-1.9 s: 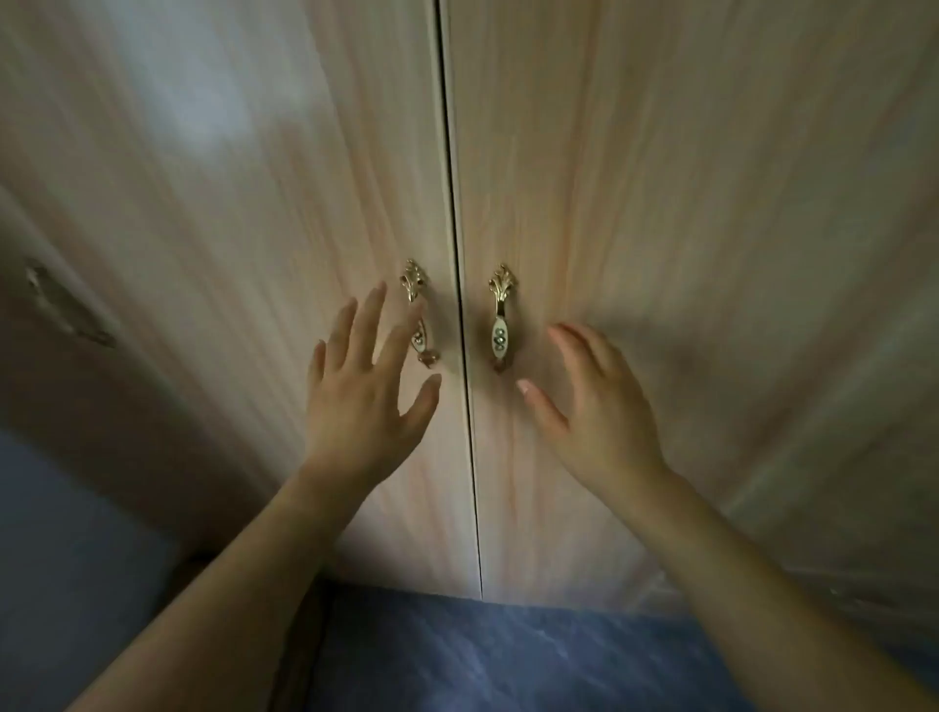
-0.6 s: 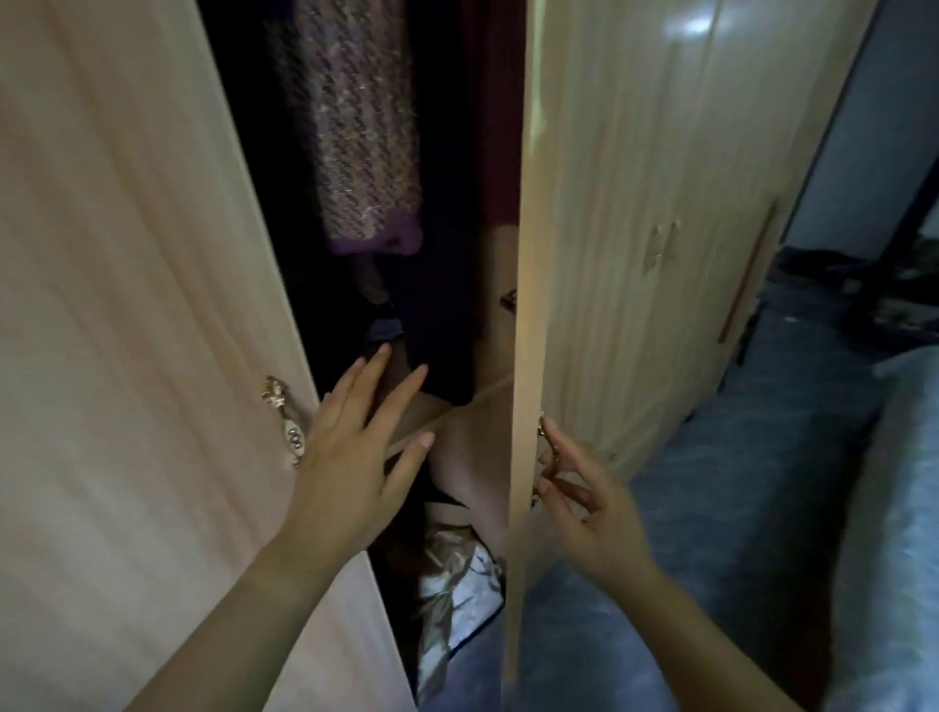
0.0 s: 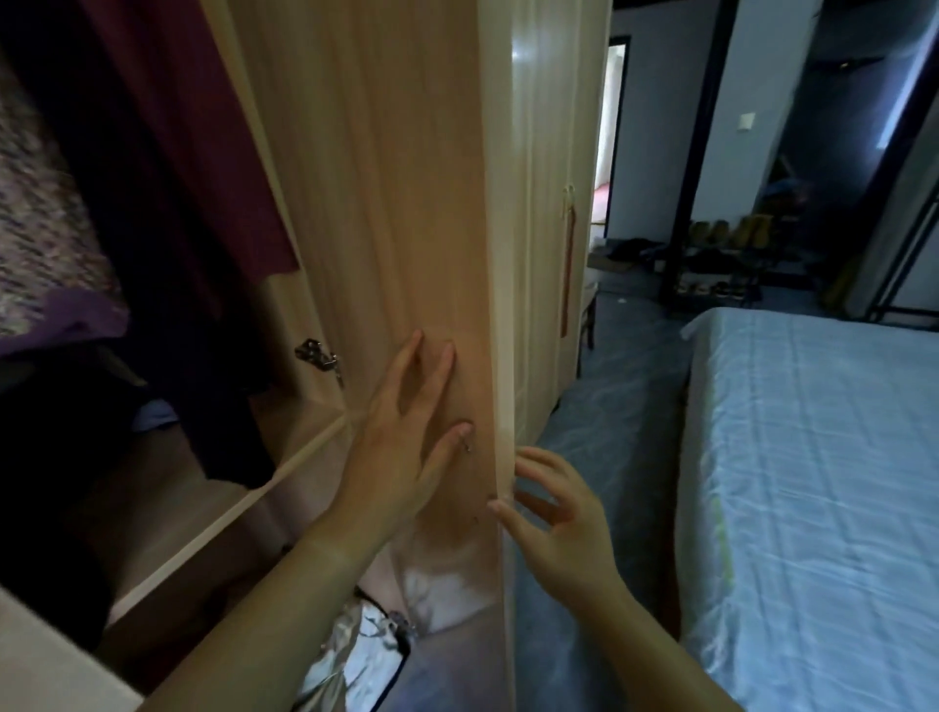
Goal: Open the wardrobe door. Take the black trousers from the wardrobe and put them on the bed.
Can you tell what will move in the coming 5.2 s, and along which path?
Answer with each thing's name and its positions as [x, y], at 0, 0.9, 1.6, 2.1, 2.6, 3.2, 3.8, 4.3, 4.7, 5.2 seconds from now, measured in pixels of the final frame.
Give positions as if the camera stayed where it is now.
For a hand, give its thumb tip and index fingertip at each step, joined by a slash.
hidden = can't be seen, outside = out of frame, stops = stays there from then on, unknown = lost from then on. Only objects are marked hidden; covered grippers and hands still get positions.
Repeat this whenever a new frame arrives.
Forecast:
wooden wardrobe door: [418, 294] [489, 271] [333, 341] hidden hidden hidden hidden hidden hidden hidden
wooden wardrobe door: [44, 664] [44, 664] [44, 664] outside outside hidden hidden hidden hidden hidden
left hand: [469, 426]/[447, 339] [538, 370]/[531, 313] [61, 584]/[37, 545] outside outside unknown
right hand: [490, 501]/[499, 455] [576, 410]/[593, 359] [154, 528]/[151, 484] outside outside unknown

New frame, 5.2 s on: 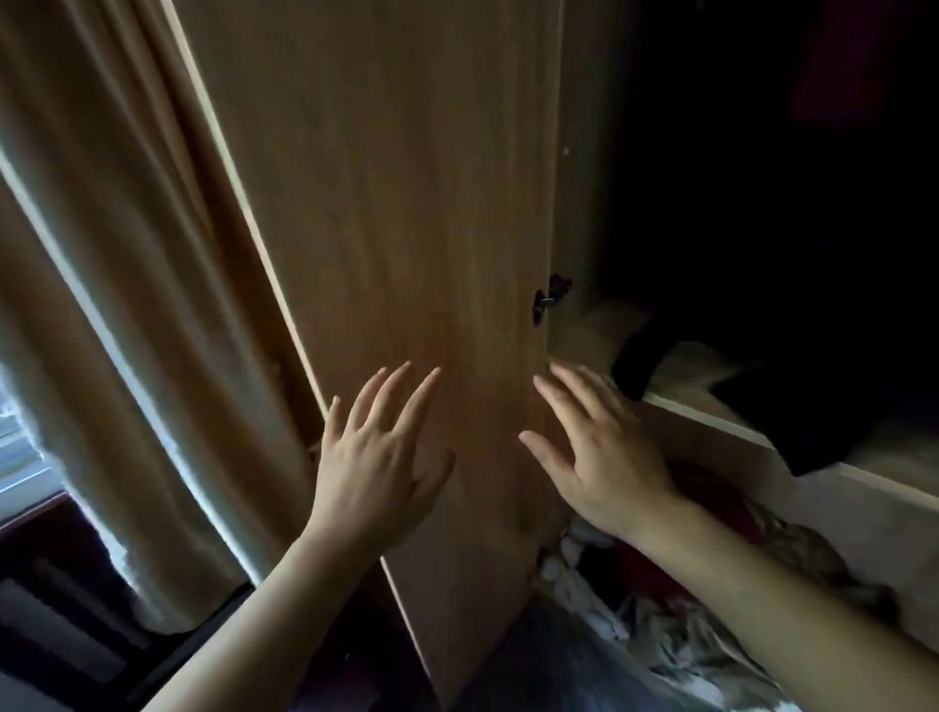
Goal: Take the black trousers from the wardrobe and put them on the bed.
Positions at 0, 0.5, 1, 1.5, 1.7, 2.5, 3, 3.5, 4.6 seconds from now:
left hand: [452, 444]/[433, 369] [813, 137]/[788, 53] outside outside outside outside outside outside outside
right hand: [521, 425]/[534, 377] [930, 79]/outside outside outside outside outside outside outside outside

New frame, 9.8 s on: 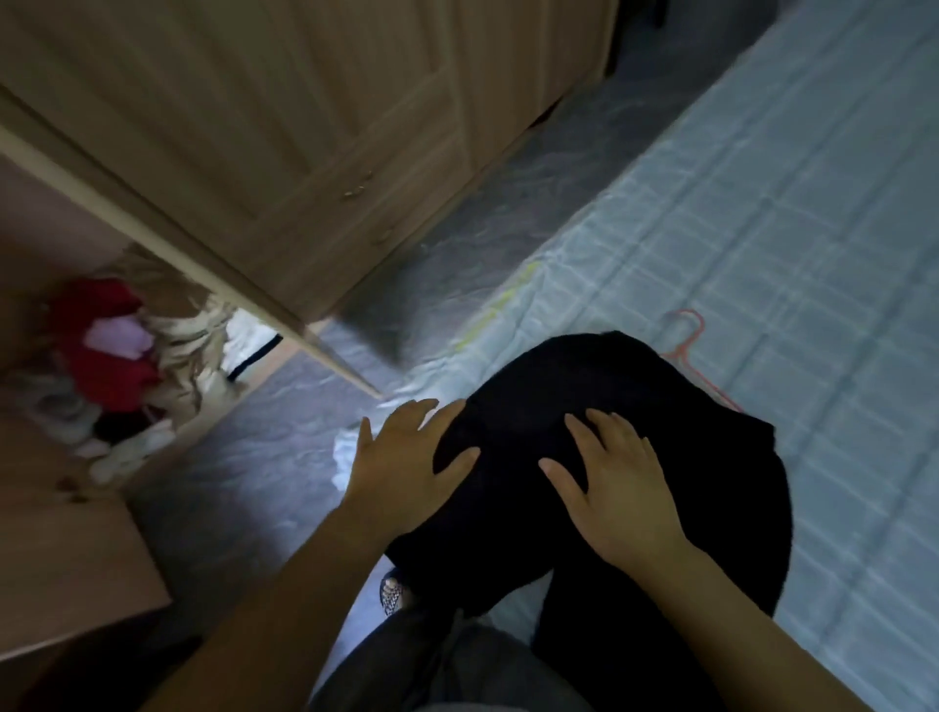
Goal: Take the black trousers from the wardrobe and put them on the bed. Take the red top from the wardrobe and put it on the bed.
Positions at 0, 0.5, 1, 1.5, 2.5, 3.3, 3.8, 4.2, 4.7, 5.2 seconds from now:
left hand: [472, 452]/[459, 395] outside unknown
right hand: [546, 457]/[569, 426] outside unknown

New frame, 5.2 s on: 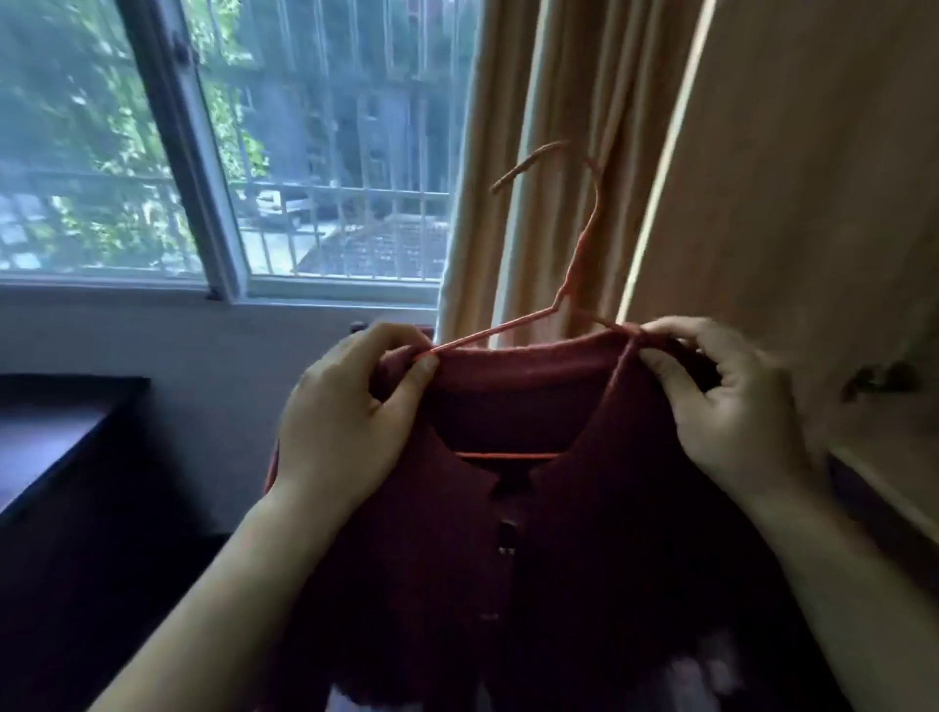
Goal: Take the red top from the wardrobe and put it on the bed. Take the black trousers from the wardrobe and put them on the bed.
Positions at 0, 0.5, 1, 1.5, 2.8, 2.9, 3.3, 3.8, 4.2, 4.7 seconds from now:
red top on a pink hanger: [514, 536] [83, 663] outside hidden hidden hidden hidden hidden hidden hidden
left hand: [436, 357]/[430, 349] outside outside unknown
right hand: [639, 352]/[634, 333] [141, 539]/[124, 533] outside unknown

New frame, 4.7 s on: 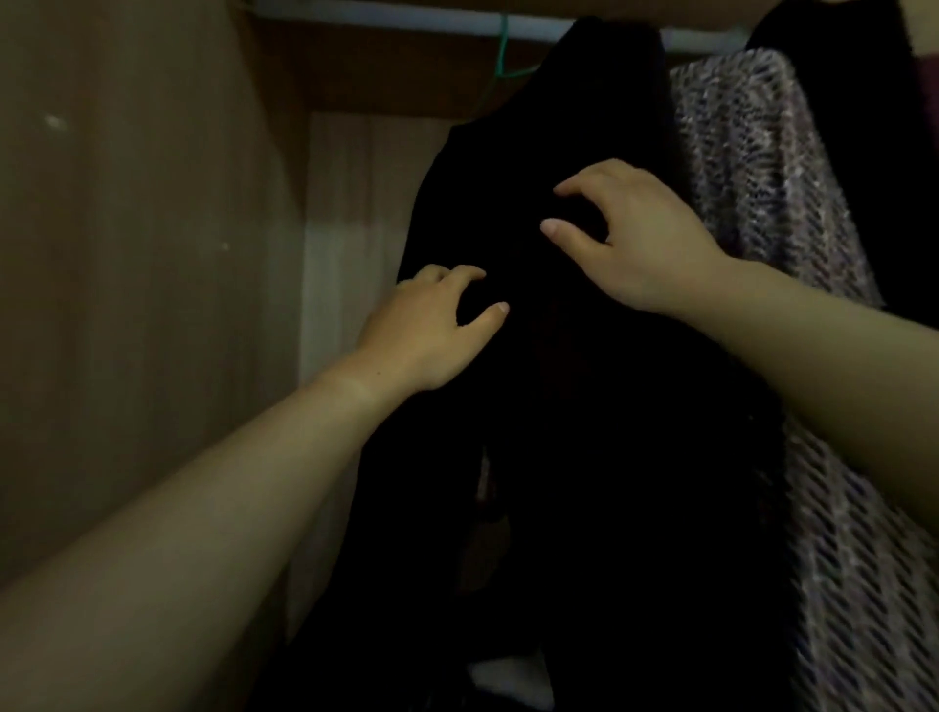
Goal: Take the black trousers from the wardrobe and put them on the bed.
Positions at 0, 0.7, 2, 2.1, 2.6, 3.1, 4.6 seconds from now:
black trousers on a teal hanger: [587, 382] [560, 287] [527, 291] [516, 312] [489, 458] outside hidden
left hand: [508, 302]/[483, 269] [519, 223]/[501, 179] [480, 225]/[469, 193] [462, 233]/[447, 198] [408, 337]/[396, 312] [410, 696]/[408, 654] unknown
right hand: [546, 218]/[557, 185] [579, 89]/[617, 38] [577, 116]/[582, 104] [575, 158]/[580, 148] [579, 339]/[578, 329] [700, 711]/[681, 691] unknown

